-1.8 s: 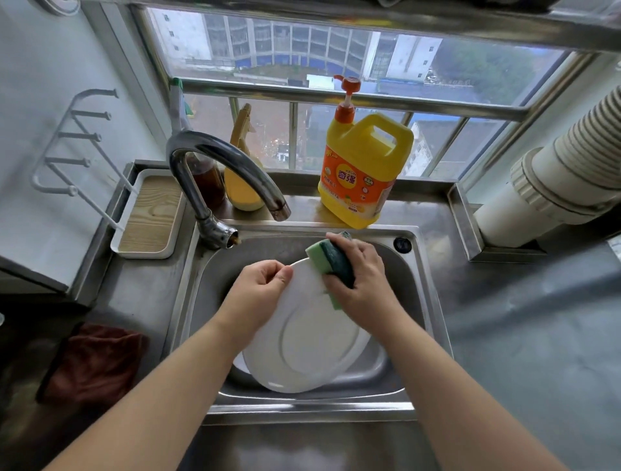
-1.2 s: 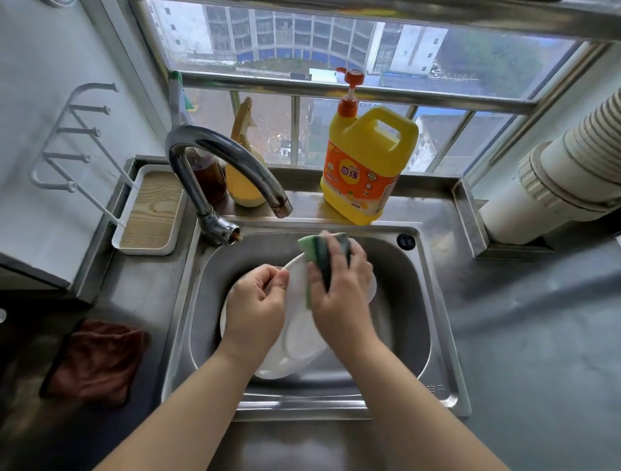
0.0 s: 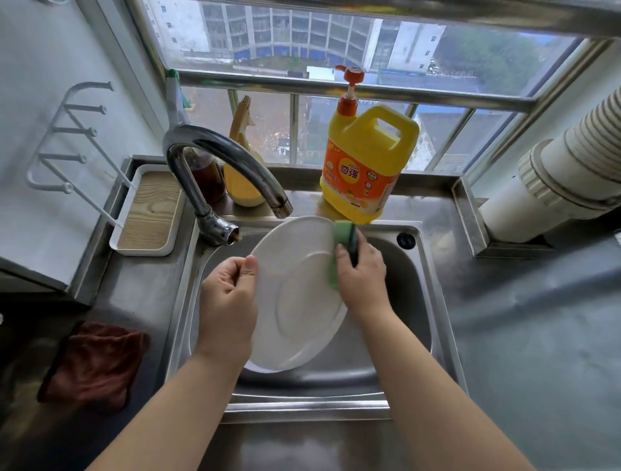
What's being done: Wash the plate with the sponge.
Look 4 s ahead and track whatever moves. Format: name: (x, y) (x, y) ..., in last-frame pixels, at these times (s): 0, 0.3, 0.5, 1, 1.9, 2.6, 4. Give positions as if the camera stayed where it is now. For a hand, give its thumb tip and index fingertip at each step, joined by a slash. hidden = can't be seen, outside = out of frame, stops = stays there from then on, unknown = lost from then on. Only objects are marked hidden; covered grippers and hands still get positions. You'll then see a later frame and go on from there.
large white plate: (295, 294) (290, 285) (303, 298) (313, 320) (292, 303) (295, 305) (296, 305)
green sponge: (343, 248) (357, 277) (368, 268) (340, 245) (345, 267) (342, 296) (311, 260)
left hand: (249, 253)/(265, 271) (230, 258)/(246, 262) (245, 265)/(262, 275) (292, 275)/(294, 299) (246, 275)/(262, 292) (243, 276)/(264, 282) (251, 267)/(267, 284)
right hand: (337, 244)/(352, 223) (342, 271)/(362, 254) (353, 271)/(367, 240) (335, 246)/(353, 220) (344, 265)/(357, 251) (339, 304)/(348, 268) (308, 269)/(312, 237)

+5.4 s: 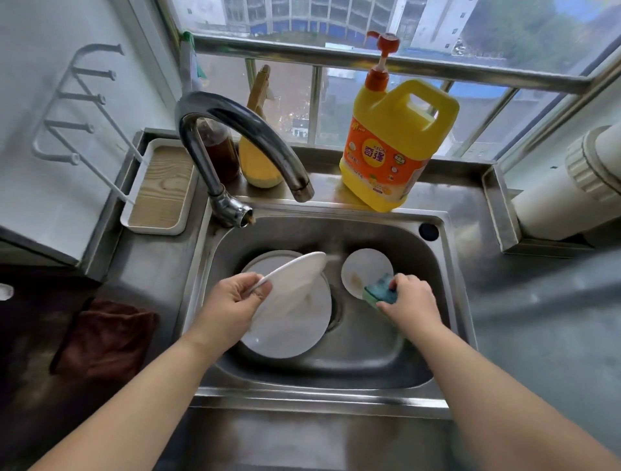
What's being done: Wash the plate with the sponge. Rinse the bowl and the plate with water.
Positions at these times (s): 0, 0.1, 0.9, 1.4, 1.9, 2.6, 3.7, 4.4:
large white plate: (288, 289) (286, 292) (301, 305) (291, 299) (285, 304) (280, 307) stops
green sponge: (380, 292) (370, 278) (373, 278) (373, 278) (373, 278) (370, 276) (329, 194) (329, 194)
left hand: (272, 281)/(279, 294) (269, 286)/(278, 299) (290, 308)/(286, 324) (252, 320)/(254, 310) (235, 321)/(242, 314) (272, 296)/(279, 293) (232, 292)/(240, 288) (228, 292)/(235, 288)
right hand: (377, 300)/(391, 284) (370, 287)/(379, 265) (329, 285)/(328, 303) (331, 327)/(320, 317) (320, 327)/(323, 330) (372, 288)/(381, 264) (251, 208)/(246, 228) (255, 218)/(240, 226)

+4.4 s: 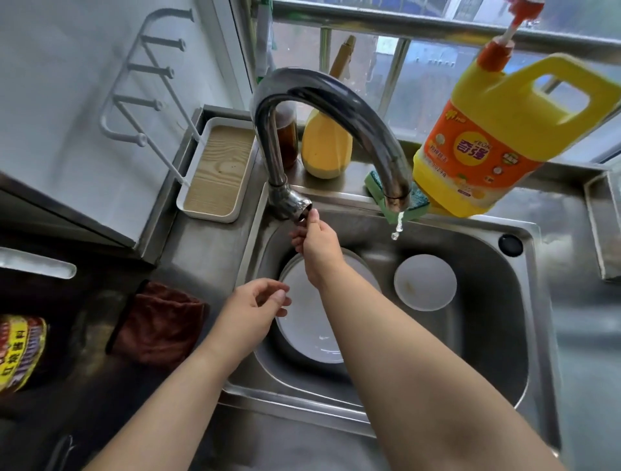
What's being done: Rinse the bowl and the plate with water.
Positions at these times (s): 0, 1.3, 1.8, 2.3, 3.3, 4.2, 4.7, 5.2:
small white bowl: (425, 282) (425, 282) (425, 282) (425, 282) (426, 279) (374, 278) (388, 274) (373, 275)
left hand: (282, 293)/(290, 289) (357, 262)/(373, 270) (388, 240)/(393, 249) (394, 254)/(401, 258) (351, 284)/(356, 284) (346, 281)/(358, 278) (365, 293)/(369, 282) (343, 271)/(342, 273)
right hand: (313, 212)/(295, 220) (386, 233)/(373, 244) unknown

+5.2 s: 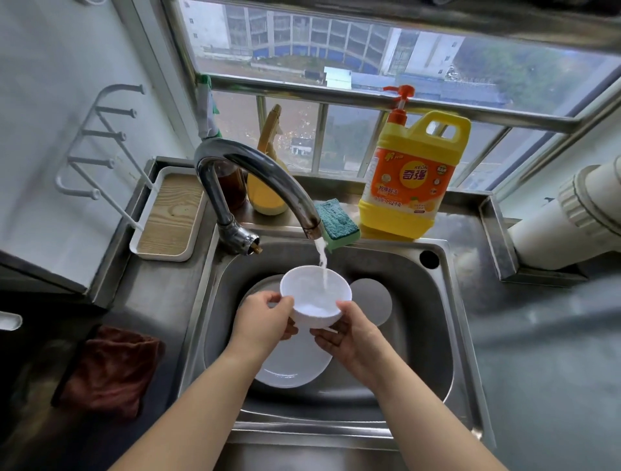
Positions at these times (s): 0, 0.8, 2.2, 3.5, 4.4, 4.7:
small white bowl: (315, 295) (313, 289) (310, 281) (313, 304) (319, 295) (317, 290)
left hand: (287, 295)/(287, 296) (302, 284)/(312, 289) (283, 277)/(293, 275) (290, 314)/(302, 301) (309, 313)/(314, 299) (305, 302)/(295, 282)
right hand: (332, 302)/(319, 307) (315, 313)/(332, 287) (340, 254)/(325, 267) (324, 340)/(331, 338) (315, 334)/(311, 331) (331, 331)/(329, 329)

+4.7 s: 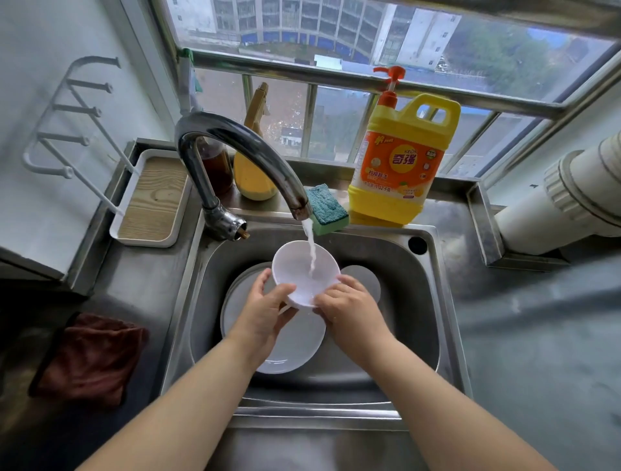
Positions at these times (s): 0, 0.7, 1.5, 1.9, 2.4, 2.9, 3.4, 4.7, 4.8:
small white bowl: (306, 274) (313, 284) (314, 279) (307, 277) (323, 278) (362, 307) (387, 325) (500, 296) (510, 294)
left hand: (293, 287)/(283, 268) (295, 302)/(307, 277) (283, 266)/(294, 268) (293, 277)/(282, 262) (313, 283)/(299, 260) (343, 307)/(337, 297) (354, 325)/(370, 319) (359, 309)/(365, 305) (353, 307)/(360, 303)
right hand: (320, 316)/(318, 314) (310, 314)/(319, 310) (328, 274)/(324, 288) (335, 273)/(317, 275) (351, 270)/(334, 278) (394, 295)/(376, 299) (417, 317)/(397, 318) (477, 321)/(488, 307) (469, 305)/(479, 291)

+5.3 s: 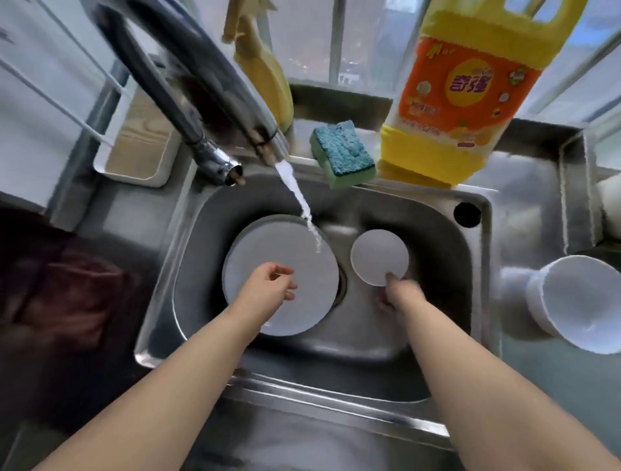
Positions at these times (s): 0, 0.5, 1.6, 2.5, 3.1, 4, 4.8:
small white bowl: (379, 257) (341, 244) (318, 246) (302, 248) (324, 232) (300, 237) (303, 222)
left hand: (285, 276)/(292, 271) (279, 274)/(282, 267) (282, 250)/(302, 226) (275, 219)/(292, 221) (289, 232)/(292, 221) (278, 236)/(288, 238) (277, 246)/(288, 217)
right hand: (383, 275)/(384, 290) (359, 269)/(353, 269) (336, 267)/(323, 251) (330, 221)/(321, 242) (362, 208)/(341, 223) (302, 237)/(295, 234) (303, 278)/(300, 278)

